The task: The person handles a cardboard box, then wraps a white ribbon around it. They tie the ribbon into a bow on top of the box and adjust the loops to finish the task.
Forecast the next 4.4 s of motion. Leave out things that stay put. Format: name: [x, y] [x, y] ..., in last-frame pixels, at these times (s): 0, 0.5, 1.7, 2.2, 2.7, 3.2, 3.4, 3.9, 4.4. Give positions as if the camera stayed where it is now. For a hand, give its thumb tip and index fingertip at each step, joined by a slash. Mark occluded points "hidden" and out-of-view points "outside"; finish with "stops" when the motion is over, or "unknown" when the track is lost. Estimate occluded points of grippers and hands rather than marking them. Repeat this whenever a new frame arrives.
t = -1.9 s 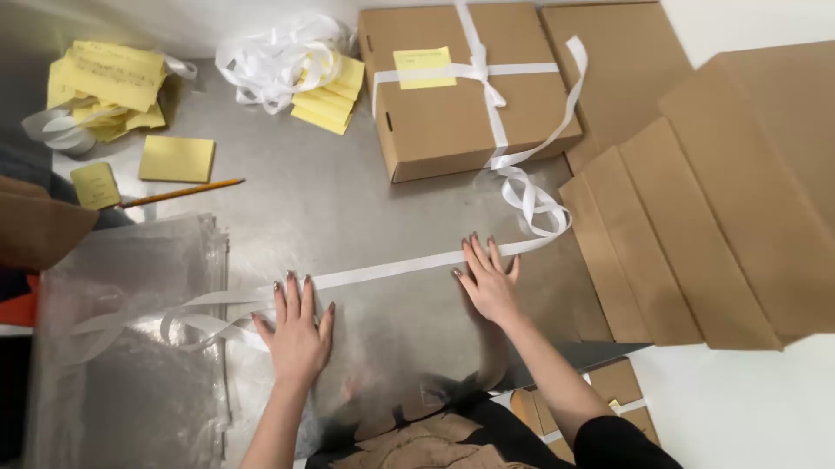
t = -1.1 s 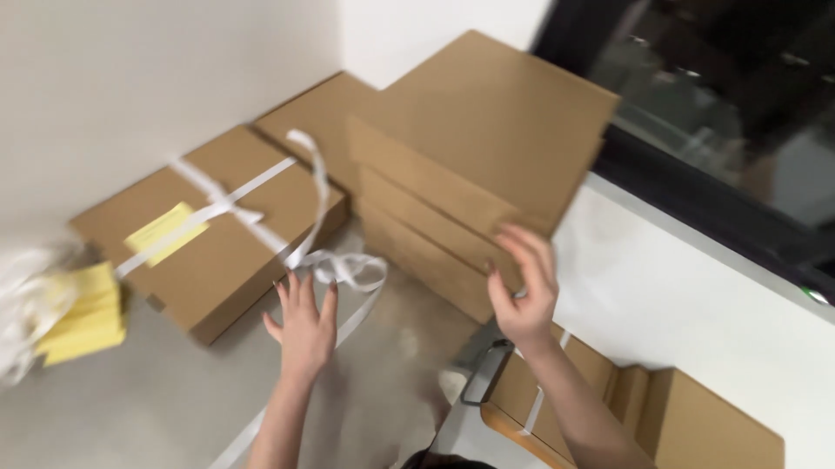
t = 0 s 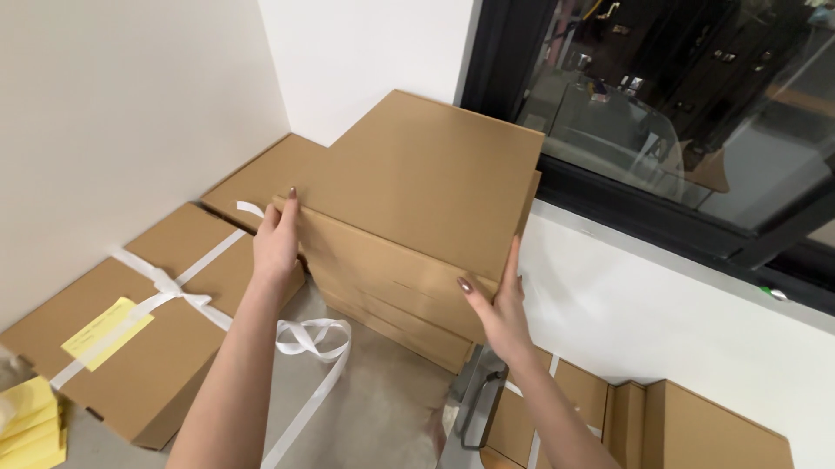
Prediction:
plain brown cardboard box: [411, 198] [389, 224] [339, 305] outside outside outside outside outside outside
long white ribbon: [317, 395] [317, 395] [317, 395] [317, 395] [317, 395] [317, 395] [317, 395] [317, 395] outside
left hand: [298, 189]/[282, 203] [255, 237]/[255, 241] outside/[191, 446] outside outside outside outside outside outside
right hand: [457, 277]/[517, 233] [473, 316]/[503, 269] unknown

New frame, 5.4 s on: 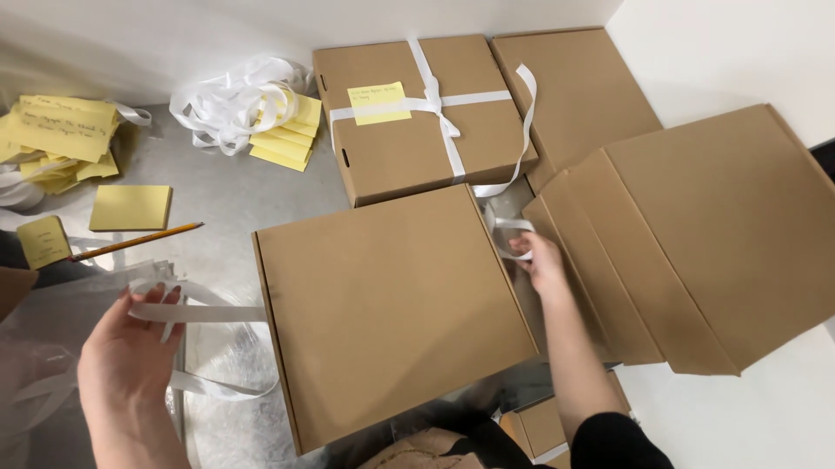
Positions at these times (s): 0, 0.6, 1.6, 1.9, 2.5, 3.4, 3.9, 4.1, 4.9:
long white ribbon: [222, 314] [206, 322] [201, 443] outside [204, 378] [235, 184] [296, 167] [246, 230] [239, 256]
left hand: [128, 298]/[137, 299] [83, 269]/[94, 289] [64, 264]/[96, 275] [35, 274]/[86, 278] [58, 261]/[122, 259] [308, 139]/[354, 169] [368, 175]/[383, 202] [342, 166]/[367, 197] [344, 154]/[347, 169]
right hand: [523, 234]/[520, 238] [584, 176]/[581, 199] [323, 338]/[316, 329] [350, 369]/[349, 338] [346, 236]/[335, 240] unknown

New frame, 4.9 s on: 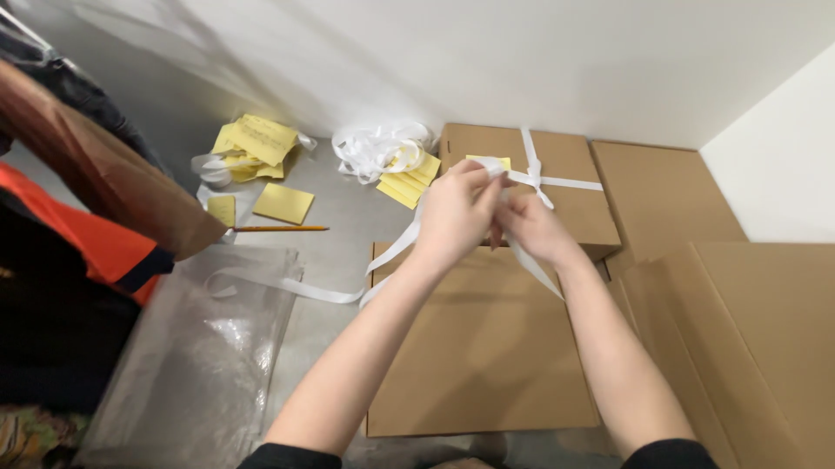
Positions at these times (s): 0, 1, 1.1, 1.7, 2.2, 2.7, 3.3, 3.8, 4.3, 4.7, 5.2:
long white ribbon: [424, 228] [435, 221] [439, 223] [417, 224] [436, 239] [516, 329] [521, 372] [500, 407] [469, 403] [436, 385] [394, 385]
left hand: [505, 183]/[498, 195] [567, 194]/[560, 208] [578, 191]/[576, 203] [568, 183]/[564, 189] [597, 224]/[598, 215] [499, 219]/[507, 209] [431, 244]/[424, 247] [431, 247]/[427, 248] [418, 277]/[404, 287] [406, 286]/[393, 298] [377, 286]/[364, 303]
right hand: [479, 214]/[479, 235] [424, 88]/[426, 127] [407, 85]/[410, 125] [349, 154]/[358, 168] [496, 279]/[485, 257] [677, 331]/[656, 373] [789, 436]/[759, 441] outside outside outside/[555, 440] [461, 445]/[476, 444]

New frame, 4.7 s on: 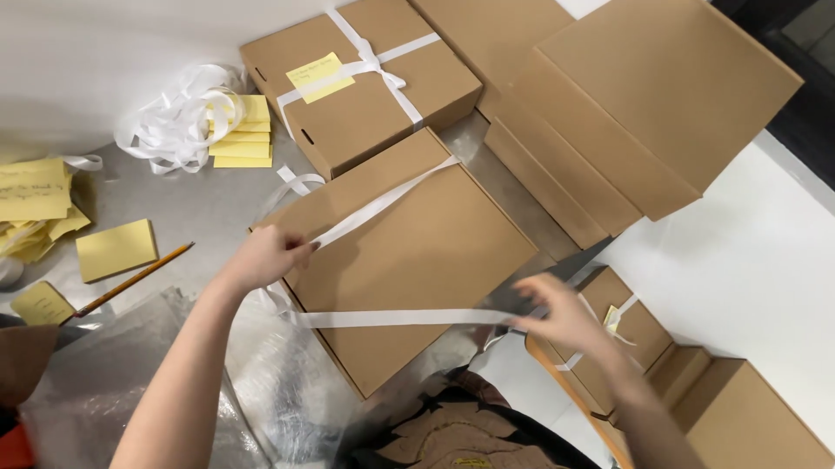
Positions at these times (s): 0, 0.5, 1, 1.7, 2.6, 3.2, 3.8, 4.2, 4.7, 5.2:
long white ribbon: [398, 317] [362, 343] [351, 343] [366, 262] [365, 229] [374, 246] [385, 246] [380, 241] [390, 235] [399, 240]
left hand: [312, 250]/[307, 269] [282, 270]/[281, 294] [288, 269]/[281, 303] [294, 297]/[286, 326] [318, 315]/[299, 338] [358, 280]/[345, 292] [378, 260]/[375, 265] [371, 245]/[372, 264] [376, 245]/[366, 260] [371, 233]/[365, 238]
right hand: [515, 324]/[516, 288] [449, 345]/[460, 336] [427, 381]/[434, 390] [441, 209]/[446, 219] [337, 21]/outside [401, 253]/[400, 246] [406, 255]/[397, 249] [385, 257]/[375, 233] [398, 244]/[394, 237] [500, 260]/[515, 284]

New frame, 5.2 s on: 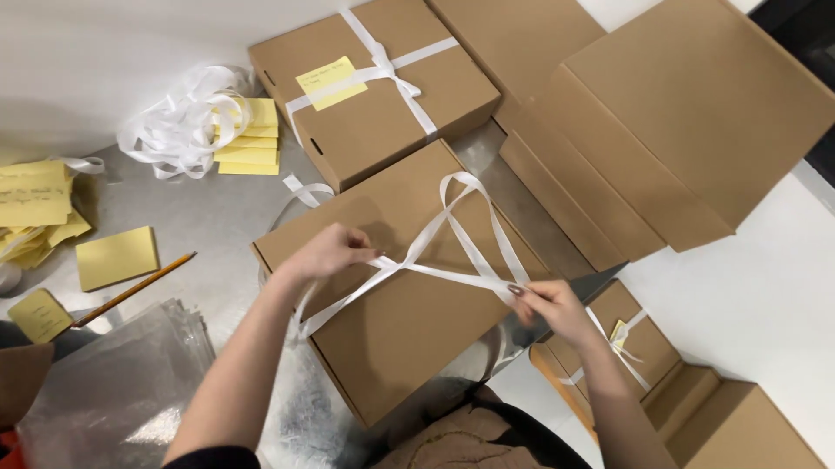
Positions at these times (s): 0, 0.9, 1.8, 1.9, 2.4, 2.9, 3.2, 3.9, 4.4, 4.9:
plain brown cardboard box: [401, 276] [401, 276] [401, 276] [401, 276] [401, 276] [409, 270] [412, 266] [421, 259] [431, 262] [440, 267]
long white ribbon: [407, 264] [394, 247] [386, 238] [384, 237] [395, 247] [395, 247] [397, 248] [403, 238] [402, 233] [395, 231]
left hand: [378, 256]/[371, 260] [359, 203]/[348, 208] [351, 149]/[316, 163] [344, 144]/[321, 156] [255, 205]/[251, 203] [312, 372]/[293, 325] [333, 360]/[310, 319] [335, 357]/[313, 308] [300, 366]/[289, 300] [336, 348]/[309, 305]
right hand: [514, 291]/[529, 318] [576, 396]/[601, 423] [568, 379]/[577, 408] [563, 370]/[564, 395] [550, 302]/[574, 274] [553, 260]/[535, 254] [544, 262]/[548, 247] [544, 240]/[538, 236] [554, 224]/[550, 226] [579, 188]/[568, 199]

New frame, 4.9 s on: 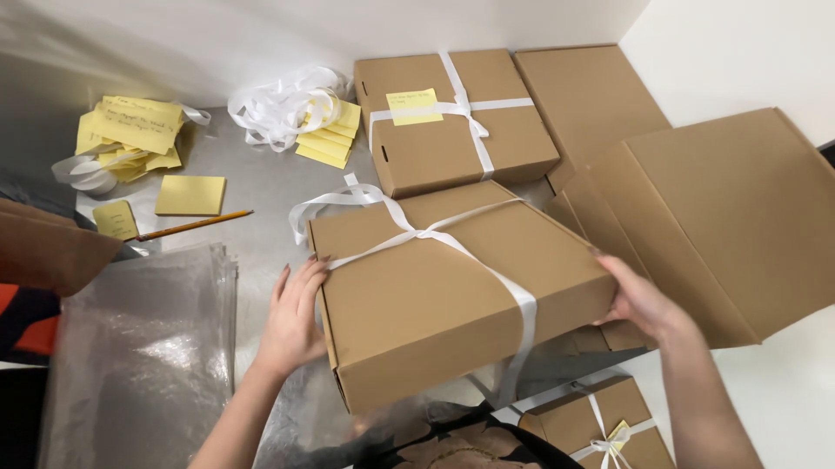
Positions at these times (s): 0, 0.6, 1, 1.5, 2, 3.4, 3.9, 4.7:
plain brown cardboard box: [450, 287] [446, 279] [455, 252] [436, 189] [413, 178] [409, 98] [371, 123] [385, 221]
long white ribbon: [421, 234] [432, 220] [506, 193] [524, 175] [488, 205] [488, 151] [441, 171] [440, 215]
left hand: [336, 322]/[328, 273] [344, 319]/[317, 260] [354, 302]/[316, 244] [363, 261]/[312, 207] [357, 224]/[308, 195] [309, 102]/[270, 93] [299, 144]/[261, 137] [305, 215]/[292, 235]
right hand: [596, 246]/[586, 259] [613, 208]/[581, 221] [637, 238]/[581, 240] [509, 269]/[482, 255] [521, 268]/[476, 267] [418, 250]/[412, 255] [444, 277]/[433, 292] [482, 302]/[500, 332]

